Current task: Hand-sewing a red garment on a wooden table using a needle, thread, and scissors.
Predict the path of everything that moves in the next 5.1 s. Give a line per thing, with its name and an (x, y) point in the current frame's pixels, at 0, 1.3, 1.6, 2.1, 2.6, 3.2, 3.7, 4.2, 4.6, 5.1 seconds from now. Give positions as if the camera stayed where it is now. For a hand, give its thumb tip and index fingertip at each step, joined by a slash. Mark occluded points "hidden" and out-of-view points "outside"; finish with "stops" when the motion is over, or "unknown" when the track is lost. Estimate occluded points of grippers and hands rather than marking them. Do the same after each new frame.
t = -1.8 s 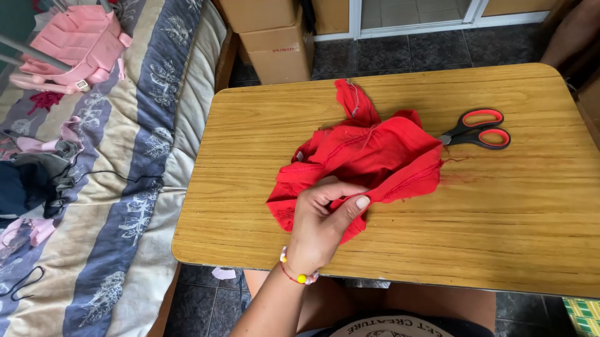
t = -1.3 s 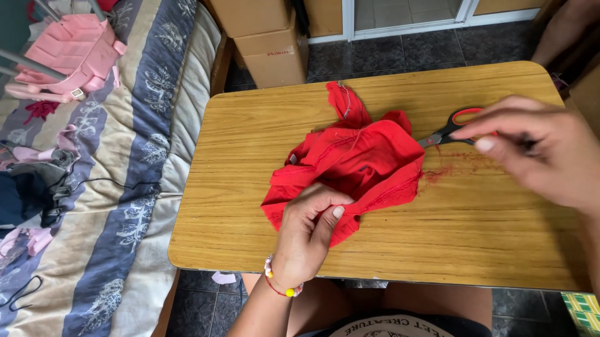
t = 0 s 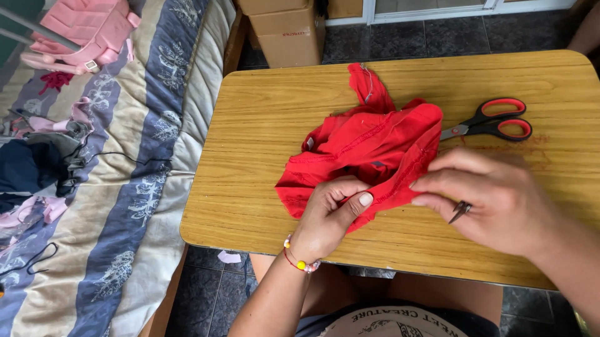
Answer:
small dark thread snips: (460, 211) (539, 182) (447, 218) (450, 205) (433, 193) (432, 176) (428, 226) (408, 224) (419, 231) (443, 208)
left hand: (374, 196)/(369, 212) (376, 197)/(378, 202) (386, 198)/(390, 201) (390, 199)/(390, 203) (397, 201)/(400, 199) (390, 199)/(392, 190) (389, 196)/(394, 185) (387, 198)/(394, 197) (385, 196)/(393, 185) (377, 195)/(388, 185)
right hand: (420, 202)/(417, 184) (478, 159)/(480, 147) (408, 210)/(400, 191) (443, 188)/(422, 179) (433, 190)/(395, 181) (404, 172)/(394, 168) (402, 191)/(402, 188) (404, 190)/(409, 197) (407, 201)/(408, 200) (399, 196)/(399, 176)

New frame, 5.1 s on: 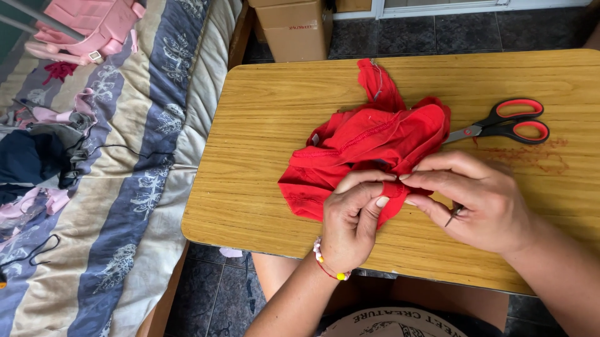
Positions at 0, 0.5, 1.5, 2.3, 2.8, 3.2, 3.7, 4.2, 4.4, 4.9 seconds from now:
small dark thread snips: (454, 213) (467, 209) (456, 203) (453, 204) (453, 201) (464, 210) (463, 209) (459, 214) (460, 209) (467, 199)
left hand: (384, 198)/(397, 187) (387, 198)/(396, 189) (382, 199)/(394, 198) (380, 198)/(389, 195) (398, 206)/(402, 201) (395, 202)/(403, 194) (396, 202)/(394, 197) (395, 198)/(393, 195) stops
right hand: (407, 199)/(408, 178) (435, 182)/(427, 179) (414, 192)/(403, 180) (416, 191)/(413, 186) (421, 183)/(416, 180) (419, 199)/(410, 182) (425, 189)/(420, 187) (441, 180)/(422, 184) (443, 176)/(425, 182) (435, 178)/(426, 177)

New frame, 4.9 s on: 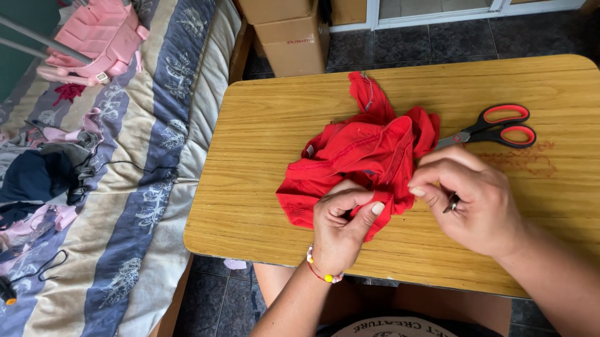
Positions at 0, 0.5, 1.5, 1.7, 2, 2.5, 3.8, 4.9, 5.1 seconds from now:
small dark thread snips: (452, 203) (442, 212) (438, 205) (437, 205) (446, 207) (466, 185) (486, 175) (436, 223) (449, 214)
left hand: (381, 203)/(381, 199) (383, 206)/(380, 201) (380, 205)/(380, 200) (380, 205)/(380, 199) (382, 205)/(379, 200) (381, 205)/(379, 201) (375, 204)/(377, 199) (397, 220)/(401, 217) (396, 219)/(394, 207)
right hand: (420, 184)/(413, 183) (414, 186)/(405, 187) (396, 211)/(389, 181) (402, 194)/(396, 194) (409, 185)/(404, 189) (421, 168)/(421, 173) (440, 150)/(441, 157) (402, 217)/(397, 211) (404, 217)/(424, 210)

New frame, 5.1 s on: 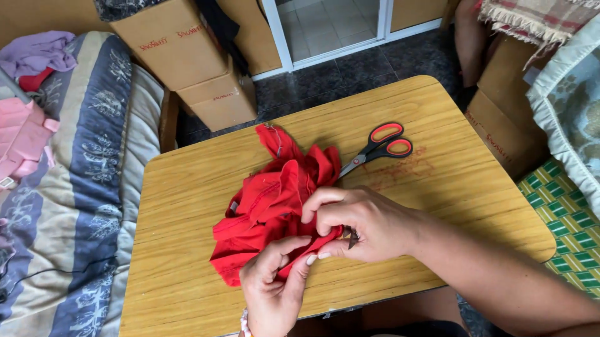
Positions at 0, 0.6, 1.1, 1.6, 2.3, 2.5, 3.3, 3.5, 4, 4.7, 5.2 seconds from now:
red garment: (274, 206) (274, 204) (272, 206) (266, 207) (261, 207) (262, 206) (267, 204) stops
small dark thread snips: (352, 237) (348, 227) (353, 203) (345, 206) (353, 219) (352, 228) (358, 222) (364, 209) (447, 129) (366, 188) (352, 219)
left hand: (313, 254)/(309, 243) (316, 248)/(316, 240) (320, 238)/(320, 235) (316, 237)/(312, 232) (307, 234)/(309, 225) (307, 234)/(308, 225) (314, 237)/(311, 231) (313, 236)/(310, 230) (303, 236)/(305, 231) (294, 231)/(302, 230) (310, 246)/(313, 230)
right hand: (316, 252)/(332, 239) (330, 226)/(319, 228) (318, 214)/(320, 216) (317, 211)/(305, 206) (315, 227)/(308, 219) (316, 226)/(313, 219) (330, 203)/(331, 202) (337, 190)/(339, 188) (411, 112)/(414, 110) (336, 185)/(319, 173) (319, 222)/(320, 223)

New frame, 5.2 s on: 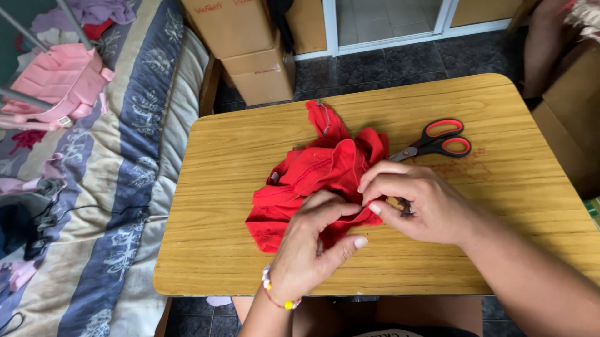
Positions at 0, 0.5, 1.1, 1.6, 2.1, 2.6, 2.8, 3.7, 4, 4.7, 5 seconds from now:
small dark thread snips: (405, 207) (420, 192) (422, 188) (414, 195) (405, 201) (406, 195) (403, 193) (405, 223) (429, 198) (418, 191) (413, 187)
left hand: (357, 225)/(361, 210) (353, 205)/(353, 219) (362, 212)/(349, 228) (365, 208)/(359, 218) (365, 210)/(367, 207) (370, 214)/(363, 221) (373, 225)/(376, 221) (360, 213)/(364, 199) (360, 213)/(365, 201) (337, 191)/(352, 198) (351, 200)/(355, 205)
right hand: (370, 203)/(369, 205) (377, 205)/(383, 202) (386, 195)/(387, 195) (377, 199)/(382, 196) (381, 201)/(379, 204) (378, 204)/(379, 204) (374, 199)/(373, 203) (377, 194)/(367, 198) (403, 167)/(394, 175) (530, 96)/(527, 77) (379, 183)/(357, 161)

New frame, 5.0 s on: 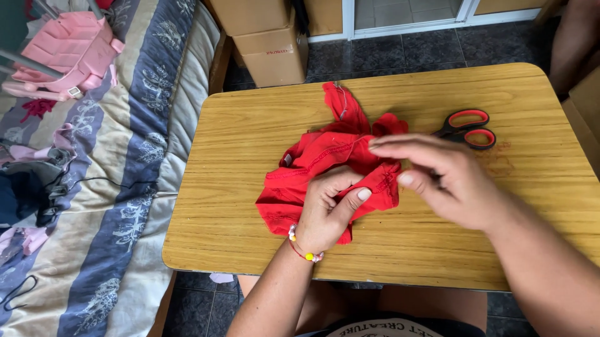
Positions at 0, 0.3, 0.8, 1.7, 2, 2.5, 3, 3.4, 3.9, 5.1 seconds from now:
small dark thread snips: (436, 179) (429, 177) (428, 168) (415, 216) (397, 216) (444, 208) (423, 205) (439, 192) (432, 190) (457, 179)
left hand: (370, 189)/(373, 194) (380, 194)/(379, 198) (389, 199)/(390, 195) (378, 187)/(384, 183) (378, 186)/(382, 192) (373, 184)/(384, 173) (375, 186)/(384, 184) (375, 186)/(384, 183) (372, 183)/(383, 177) (375, 186)/(380, 181)
right hand: (401, 173)/(378, 149) (392, 183)/(394, 185) (392, 172)/(391, 176) (393, 182)/(390, 182) (394, 182)/(398, 198) (405, 178)/(404, 170) (396, 174)/(391, 176) (416, 161)/(414, 165) (394, 186)/(386, 166) (410, 174)/(400, 154)

